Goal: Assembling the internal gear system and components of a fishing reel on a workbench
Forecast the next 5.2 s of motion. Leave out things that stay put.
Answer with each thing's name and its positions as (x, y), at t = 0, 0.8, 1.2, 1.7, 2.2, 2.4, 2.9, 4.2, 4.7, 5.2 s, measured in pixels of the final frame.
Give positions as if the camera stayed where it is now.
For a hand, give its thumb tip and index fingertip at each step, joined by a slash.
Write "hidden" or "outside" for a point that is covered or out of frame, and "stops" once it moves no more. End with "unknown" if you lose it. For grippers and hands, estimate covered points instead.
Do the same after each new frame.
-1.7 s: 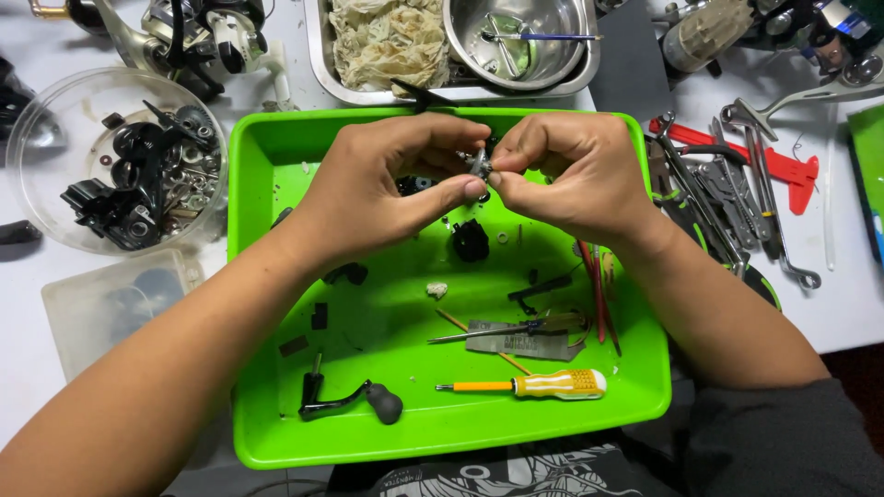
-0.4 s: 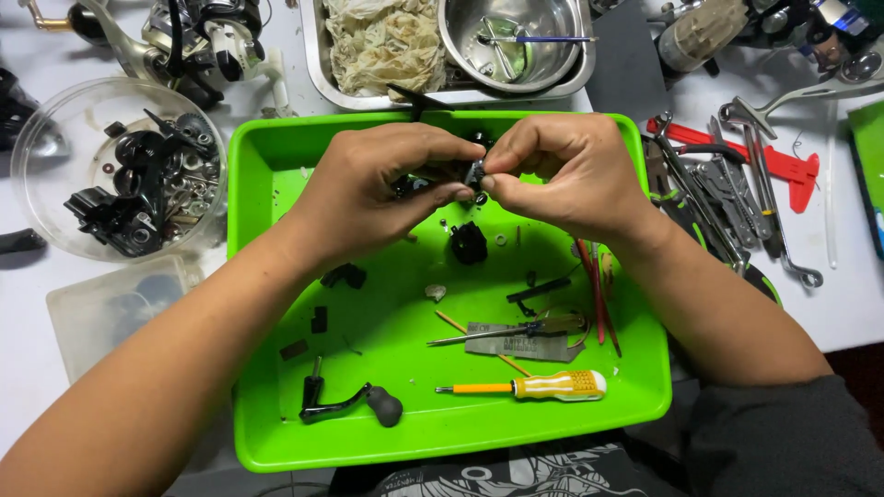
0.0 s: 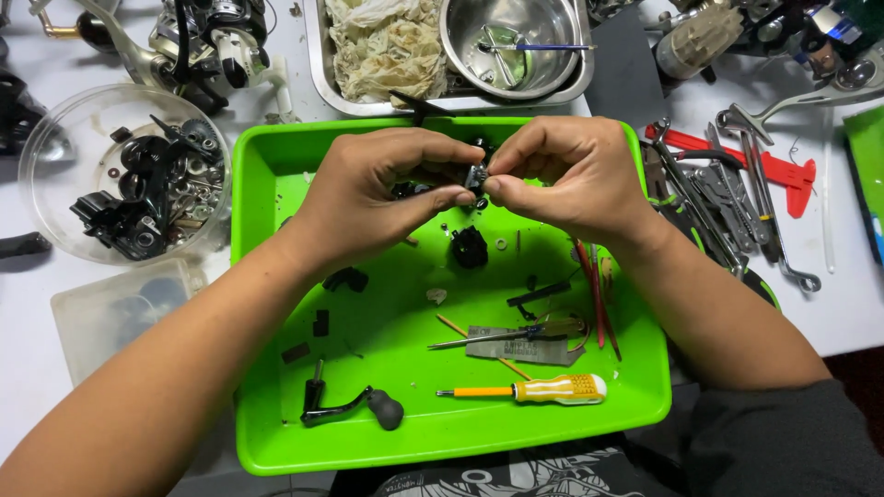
left hand: (474, 202)/(480, 157) (474, 188)/(484, 155) (475, 189)/(482, 162) (477, 193)/(483, 165) (475, 193)/(486, 151) (475, 183)/(476, 166) (476, 204)/(483, 170) (476, 206)/(482, 179) (479, 211)/(478, 153) (476, 198)/(479, 159)
right hand: (485, 184)/(496, 174) (488, 187)/(506, 187) (486, 183)/(502, 188) (485, 185)/(507, 192) (487, 181)/(508, 182) (481, 184)/(503, 189) (478, 192)/(504, 198) (481, 192)/(502, 189) stops

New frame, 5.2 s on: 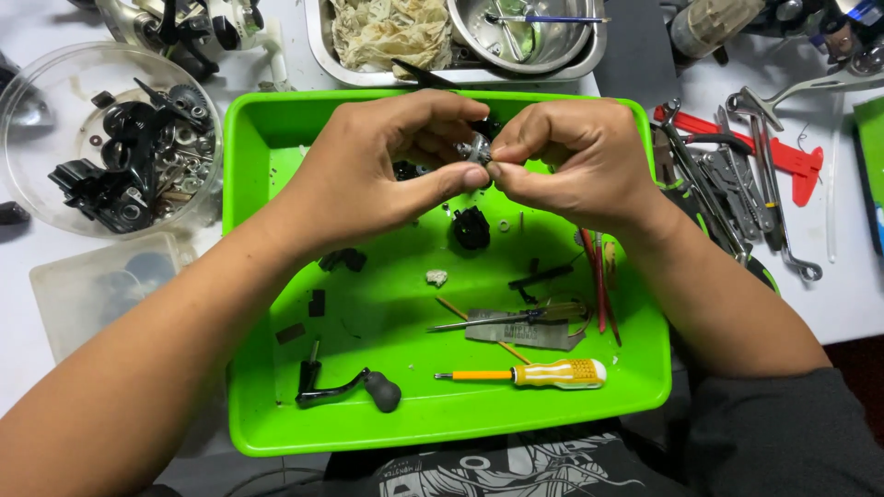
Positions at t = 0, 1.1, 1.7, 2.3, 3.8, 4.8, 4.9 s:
left hand: (482, 173)/(485, 132) (476, 165)/(481, 131) (478, 176)/(485, 136) (475, 176)/(483, 139) (478, 157)/(481, 123) stops
right hand: (485, 166)/(512, 168) (488, 166)/(501, 151) (490, 164)/(502, 156) (489, 167)/(503, 161) (484, 147)/(493, 141) (483, 151)/(496, 150) (483, 151)/(496, 151)

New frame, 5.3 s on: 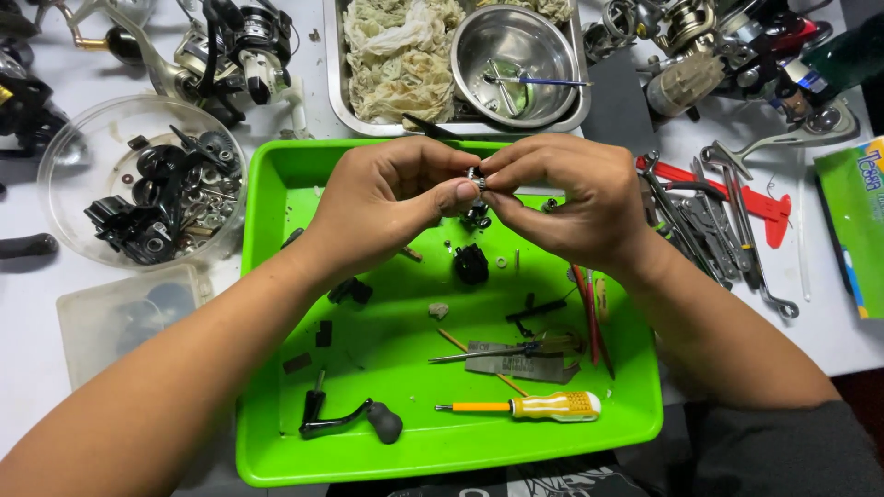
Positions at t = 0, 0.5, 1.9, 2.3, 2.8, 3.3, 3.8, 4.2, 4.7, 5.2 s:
small silver gear with shaft: (477, 181) (472, 173) (484, 185) (485, 189) (485, 181) (487, 191) (482, 183) (483, 182) (486, 196) (486, 203)
left hand: (473, 192)/(476, 168) (469, 189)/(470, 161) (480, 204)/(482, 168) (483, 209)/(486, 175) (478, 191)/(482, 164) (483, 203)/(491, 174) (482, 204)/(483, 175) (483, 205)/(482, 177) (481, 214)/(491, 176) (482, 219)/(491, 189)
right hand: (478, 190)/(491, 186) (477, 186)/(487, 175) (488, 198)/(501, 192) (489, 199)/(503, 194) (491, 194)/(507, 191) (497, 197)/(508, 191) (496, 194)/(502, 189) (490, 196)/(499, 185) (494, 202)/(509, 199) (495, 204)/(513, 206)

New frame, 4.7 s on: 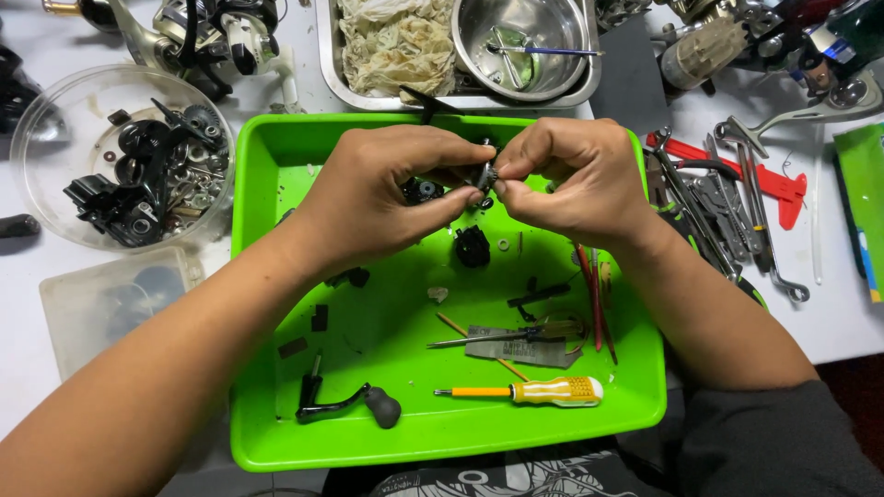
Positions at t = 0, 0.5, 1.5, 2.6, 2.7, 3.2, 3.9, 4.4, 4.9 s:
small silver gear with shaft: (486, 175) (487, 183) (480, 165) (470, 162) (471, 161) (475, 179) (478, 168) (479, 166) (487, 181)
left hand: (481, 195)/(492, 153) (482, 200)/(492, 168) (479, 190)/(485, 150) (471, 184)/(473, 150) (472, 179)/(471, 156) (472, 191)/(485, 166) (480, 188)/(483, 154) (478, 188)/(483, 151) (486, 198)/(494, 166)
right hand: (495, 182)/(511, 179) (497, 184)/(515, 187) (490, 174)/(497, 156) (483, 173)/(485, 165) (480, 174)/(485, 168) (486, 183)/(486, 179) (487, 175)/(487, 163) (498, 172)/(498, 170) (490, 193)/(491, 186)

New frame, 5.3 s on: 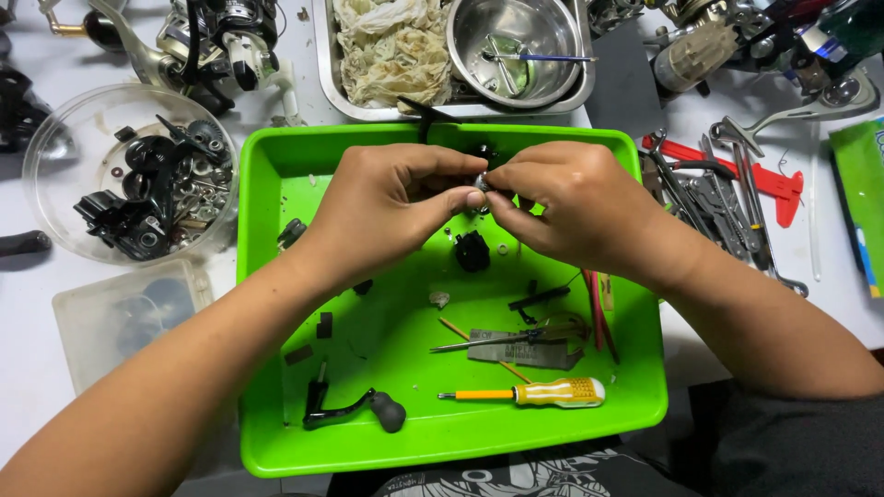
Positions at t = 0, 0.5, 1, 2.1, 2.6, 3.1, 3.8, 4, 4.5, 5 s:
small silver gear with shaft: (482, 182) (484, 186) (490, 188) (393, 61) (338, 35) (356, 43) (391, 58) (393, 60) (403, 64) (410, 67)
small scrap of off-white tissue: hidden hidden hidden hidden hidden outside (406, 35) (410, 59) (426, 71) (428, 74)
left hand: (481, 199)/(484, 167) (480, 204)/(487, 173) (489, 209)/(489, 178) (396, 87)/(381, 39) (343, 51)/(317, 11) (359, 61)/(335, 21) (396, 85)/(371, 29) (399, 86)/(376, 31) (410, 93)/(390, 35) (413, 94)/(397, 36)
right hand: (485, 197)/(487, 184) (491, 194)/(491, 188) (497, 194)/(512, 198) (533, 113)/(522, 92) (394, 19)/(398, 12) outside (415, 43)/(399, 24) (419, 47)/(404, 38) (439, 51)/(418, 48) (440, 58)/(416, 53)

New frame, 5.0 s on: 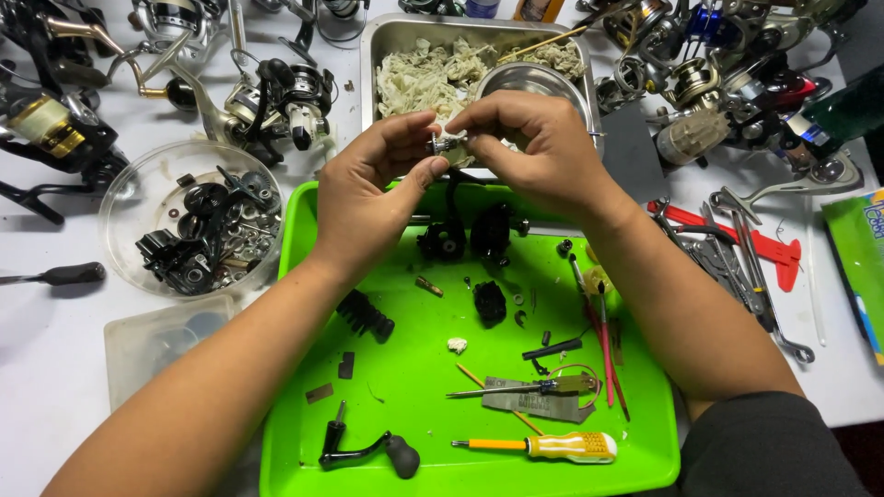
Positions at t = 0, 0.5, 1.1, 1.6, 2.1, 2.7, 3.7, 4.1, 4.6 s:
small silver gear with shaft: (442, 142) (439, 144) (443, 147) (449, 154) (458, 165) (438, 141) (442, 143) stops
small scrap of off-white tissue: (457, 149) (453, 146) (451, 150) (457, 157) (453, 176) (456, 148) (449, 137) (439, 130) (448, 133)
left hand: (444, 165)/(433, 117) (444, 165)/(435, 124) (446, 164)/(439, 127) (447, 169)/(449, 139) (453, 177)/(462, 150) (437, 159)/(433, 128) (445, 161)/(435, 129) (445, 162)/(428, 115) (453, 168)/(441, 121)
right hand: (469, 137)/(449, 132) (451, 148)/(444, 146) (450, 154)/(449, 157) (454, 156)/(455, 159) (464, 155)/(456, 167) (463, 136)/(455, 124) (451, 150)/(447, 133) (452, 149)/(448, 135) (456, 150)/(454, 139)

